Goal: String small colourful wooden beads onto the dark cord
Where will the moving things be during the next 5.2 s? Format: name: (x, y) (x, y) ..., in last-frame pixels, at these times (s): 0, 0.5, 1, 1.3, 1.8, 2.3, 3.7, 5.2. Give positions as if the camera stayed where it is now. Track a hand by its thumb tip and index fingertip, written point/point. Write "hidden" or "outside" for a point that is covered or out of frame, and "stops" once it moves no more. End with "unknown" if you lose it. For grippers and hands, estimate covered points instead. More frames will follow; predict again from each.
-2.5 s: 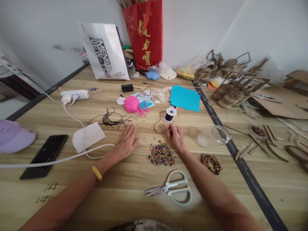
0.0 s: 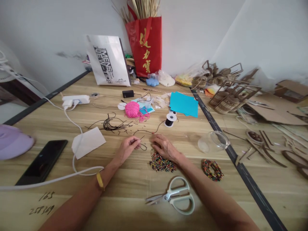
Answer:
small wooden bead: hidden hidden hidden hidden hidden hidden (165, 158) (162, 146)
left hand: (142, 141)/(140, 143) (143, 141)/(141, 144) (143, 141)/(141, 144) (143, 142)/(141, 144) (142, 142)/(141, 144) (143, 142)/(141, 144) (144, 142)/(142, 145) (159, 148)/(157, 154)
right hand: (153, 145)/(150, 143) (152, 155)/(152, 156) (153, 161)/(153, 161) (148, 163)/(151, 162) (147, 171)/(150, 169) (155, 170)/(156, 169) (166, 160)/(165, 162) (164, 147)/(160, 144)

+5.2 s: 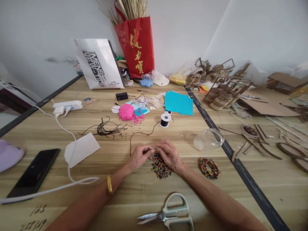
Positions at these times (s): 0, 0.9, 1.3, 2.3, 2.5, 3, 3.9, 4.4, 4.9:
right hand: (159, 149)/(155, 147) (157, 154)/(154, 152) stops

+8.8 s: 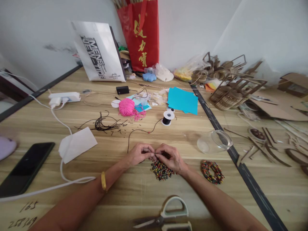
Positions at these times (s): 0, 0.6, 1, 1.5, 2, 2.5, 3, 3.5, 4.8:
small wooden bead: hidden hidden hidden hidden hidden hidden hidden (149, 156) (154, 153)
left hand: (156, 156)/(154, 156) (156, 155)/(154, 153) (155, 154)/(154, 151) (155, 153)/(154, 150) (156, 157)/(156, 148) (154, 152)/(150, 153) (150, 144)/(147, 147) (153, 149)/(149, 150) (154, 153)/(151, 154)
right hand: (156, 155)/(156, 156) (156, 156)/(156, 156) (157, 155)/(156, 155) (158, 154)/(155, 154) (157, 156)/(153, 155) (155, 157)/(153, 155) (150, 162)/(150, 163) (153, 158)/(149, 158) (157, 153)/(155, 153)

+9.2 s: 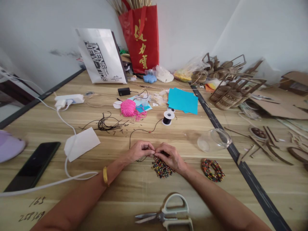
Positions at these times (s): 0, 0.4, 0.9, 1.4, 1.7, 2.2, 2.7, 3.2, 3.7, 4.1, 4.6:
left hand: (156, 153)/(154, 153) (156, 155)/(154, 152) (154, 151)/(154, 152) (156, 154)/(154, 154) (156, 153)/(153, 154) (154, 146)/(150, 148) (155, 146)/(151, 148) (155, 146)/(151, 148) (155, 148)/(151, 149) (155, 151)/(153, 152) (155, 152)/(152, 153)
right hand: (155, 155)/(155, 155) (156, 154)/(155, 155) (158, 152)/(157, 154) (157, 153)/(156, 155) (157, 153)/(156, 154) (154, 160)/(153, 160) (151, 167)/(153, 165) (155, 156)/(155, 156) (158, 151)/(157, 151) stops

